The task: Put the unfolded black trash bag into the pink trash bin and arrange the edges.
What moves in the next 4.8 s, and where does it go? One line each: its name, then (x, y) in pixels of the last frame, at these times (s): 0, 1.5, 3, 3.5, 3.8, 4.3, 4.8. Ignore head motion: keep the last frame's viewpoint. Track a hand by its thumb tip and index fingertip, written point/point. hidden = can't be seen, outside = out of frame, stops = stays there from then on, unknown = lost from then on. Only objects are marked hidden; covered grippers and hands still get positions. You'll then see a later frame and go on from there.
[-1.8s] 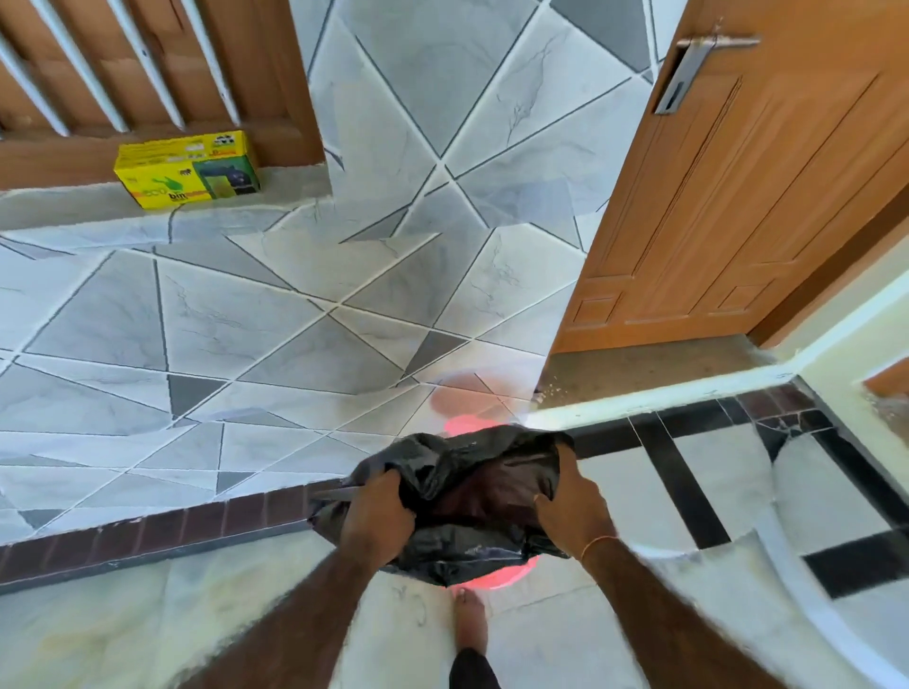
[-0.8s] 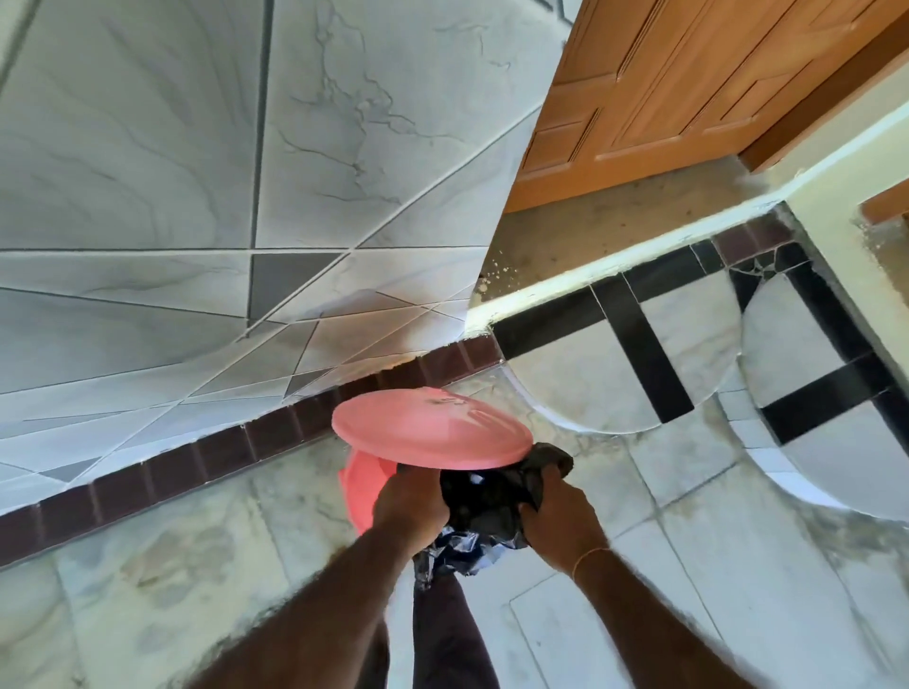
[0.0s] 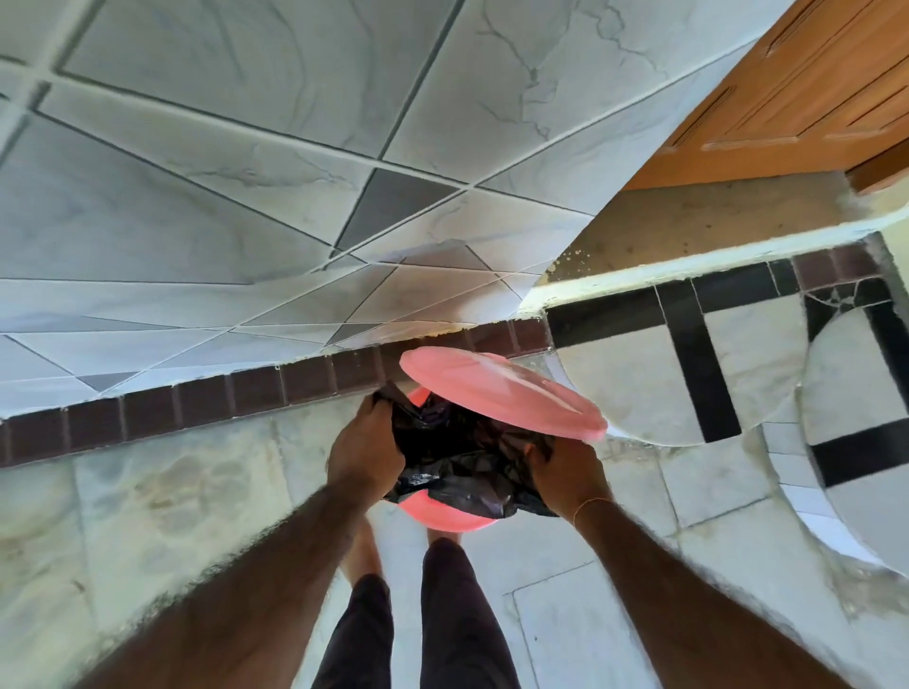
black trash bag: (463, 457) (473, 431) (468, 428) (473, 429) (477, 411) (470, 414) (467, 427)
left hand: (388, 441)/(397, 403) (415, 433)/(397, 398) (390, 417)/(388, 390) (452, 455)/(458, 407) (454, 386)/(451, 361) (430, 375)/(431, 362) (397, 437)/(394, 393)
right hand: (531, 445)/(541, 437) (525, 432)/(546, 411) (509, 387)/(528, 372) (508, 401)/(527, 394) (509, 395)/(526, 371) (506, 398)/(521, 392) (509, 408)/(528, 395)

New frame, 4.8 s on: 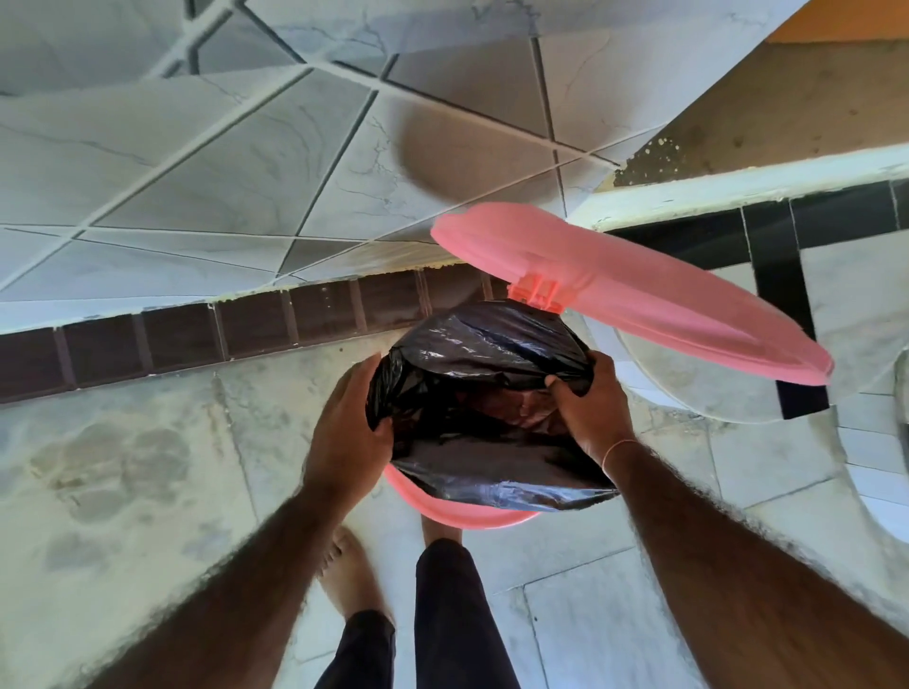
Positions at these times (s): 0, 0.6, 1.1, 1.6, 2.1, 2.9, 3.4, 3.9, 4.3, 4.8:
black trash bag: (489, 408) (483, 418) (475, 425) (481, 420) (486, 418) (491, 415) (490, 405) (485, 397) (496, 395) (488, 397)
left hand: (380, 420)/(375, 353) (385, 503)/(387, 479) (388, 533)/(397, 522) (384, 495)/(392, 489) (379, 464)/(403, 459) (376, 436)/(396, 403) (345, 403)/(354, 392) (449, 519)/(447, 503) (425, 414)/(435, 365) (410, 382)/(426, 328)
right hand: (549, 378)/(575, 358) (576, 364)/(573, 375) (580, 356)/(560, 381) (604, 360)/(573, 387) (605, 377)/(575, 394) (607, 426)/(579, 430) (625, 440)/(626, 443) (523, 334)/(520, 337) (494, 457)/(494, 416) (547, 345)/(562, 325)

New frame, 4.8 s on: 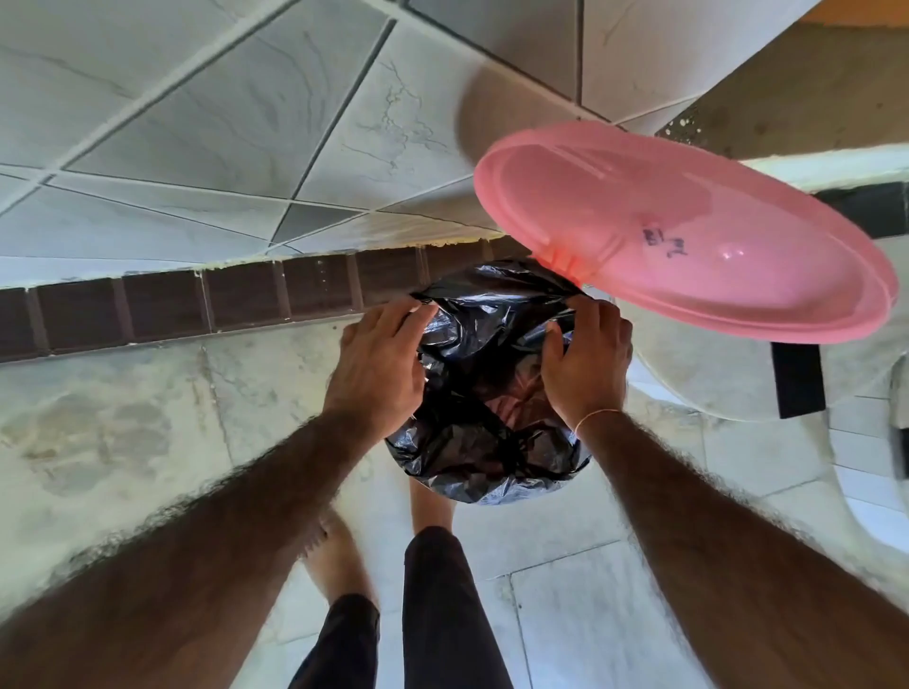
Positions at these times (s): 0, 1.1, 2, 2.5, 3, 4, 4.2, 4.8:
left hand: (410, 361)/(428, 305) (416, 465)/(428, 438) (402, 406)/(410, 341) (395, 397)/(406, 329) (444, 338)/(430, 282) (408, 458)/(398, 460) (405, 462)/(388, 442) (485, 443)/(492, 424)
right hand: (554, 330)/(571, 310) (475, 320)/(474, 307) (473, 415)/(479, 400) (509, 336)/(501, 342) (562, 319)/(571, 310) (616, 376)/(630, 384) (605, 406)/(614, 415) (509, 420)/(490, 404)

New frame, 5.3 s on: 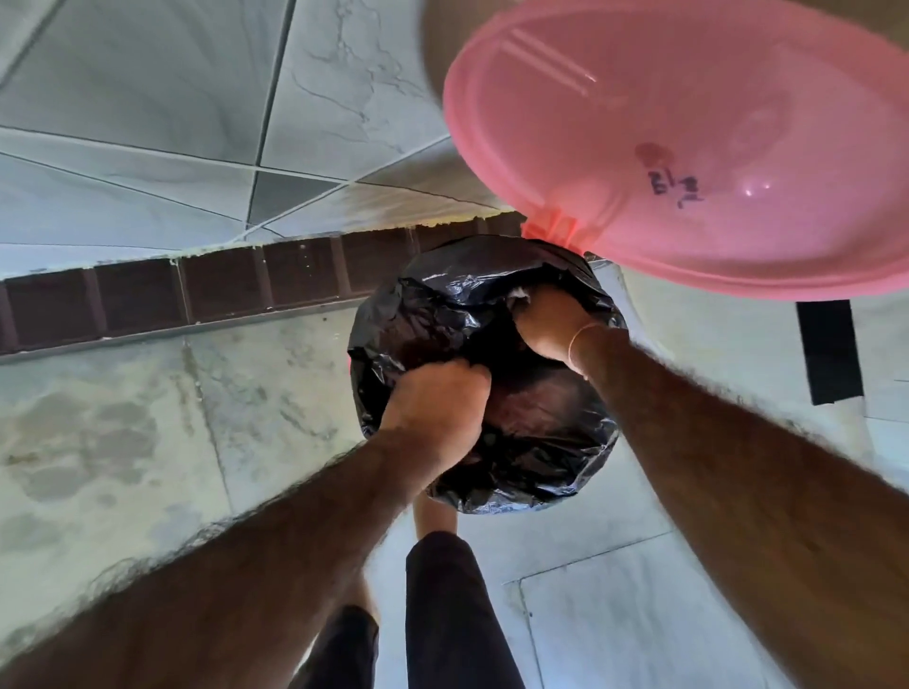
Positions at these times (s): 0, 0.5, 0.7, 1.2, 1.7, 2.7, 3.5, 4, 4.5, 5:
black trash bag: (490, 372) (482, 359) (488, 360) (492, 374) (482, 375) (482, 375) (484, 372) (484, 365) (502, 363) (511, 358)
left hand: (467, 392)/(472, 384) (416, 366)/(430, 337) (435, 363)/(457, 347) (393, 351)/(388, 286) (343, 413)/(344, 385) (360, 347)/(354, 334) (365, 335)/(353, 307) (470, 482)/(452, 456) (417, 324)/(435, 293) (397, 299)/(425, 235)
right hand: (516, 304)/(514, 311) (547, 373)/(538, 345) (535, 363)/(532, 338) (572, 277)/(578, 305) (600, 264)/(605, 284) (623, 318)/(618, 323) (628, 299)/(623, 305) (480, 380)/(493, 342) (466, 410)/(471, 391) (449, 382)/(462, 352)

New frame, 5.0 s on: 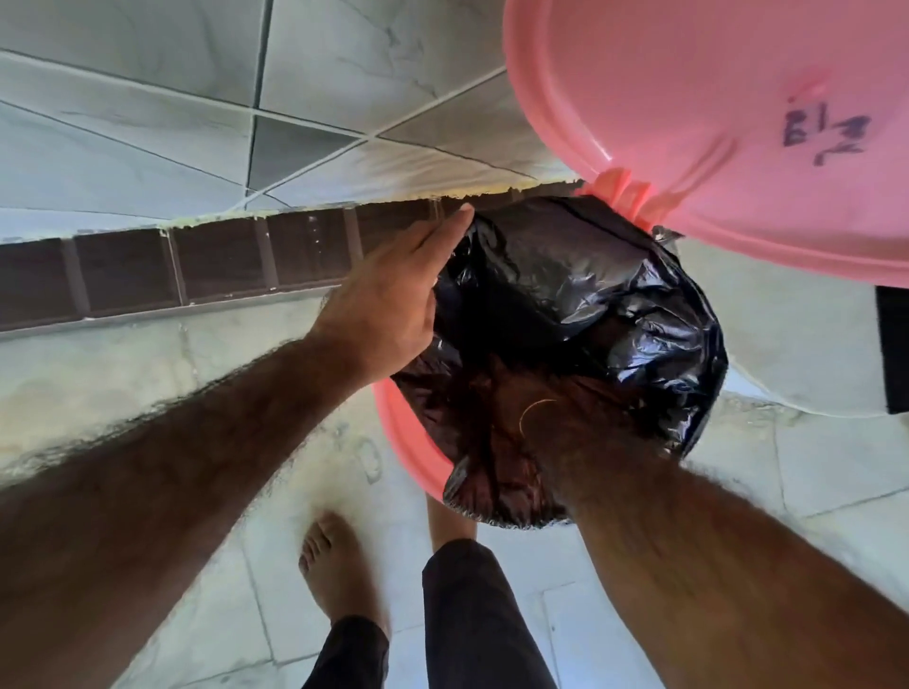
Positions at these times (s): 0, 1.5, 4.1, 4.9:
black trash bag: (554, 355) (523, 367) (530, 366) (539, 372)
left hand: (425, 282)/(462, 202) (347, 467)/(357, 466) (315, 460)/(308, 429) (457, 289)/(420, 240)
right hand: (475, 379)/(489, 345) (686, 297)/(666, 325) (652, 482)/(627, 483) (643, 248)/(660, 240)

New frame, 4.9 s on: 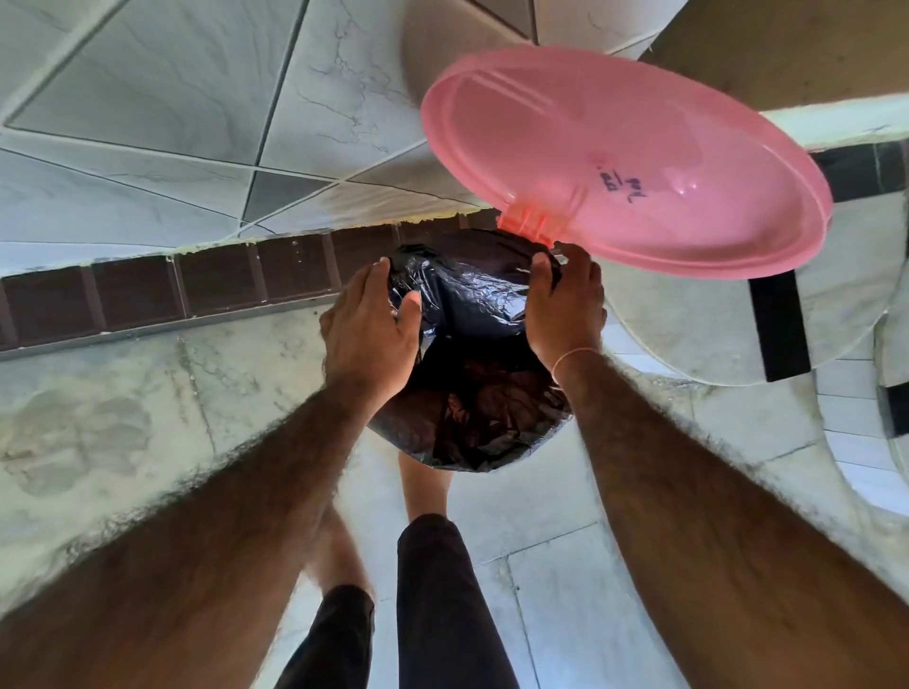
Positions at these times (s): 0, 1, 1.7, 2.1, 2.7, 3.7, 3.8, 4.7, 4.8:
left hand: (410, 291)/(382, 257) (402, 431)/(386, 366) (396, 427)/(377, 363) (388, 413)/(372, 358) (378, 410)/(369, 355) (403, 449)/(386, 438) (398, 454)/(381, 435) (355, 282)/(358, 275) (381, 242)/(380, 250)
right hand: (540, 257)/(557, 251) (526, 342)/(515, 281) (488, 289)/(479, 290) (384, 289)/(371, 329) (537, 361)/(526, 349) (513, 429)/(497, 435) (516, 427)/(495, 435) (589, 269)/(572, 270) (564, 263)/(558, 260)

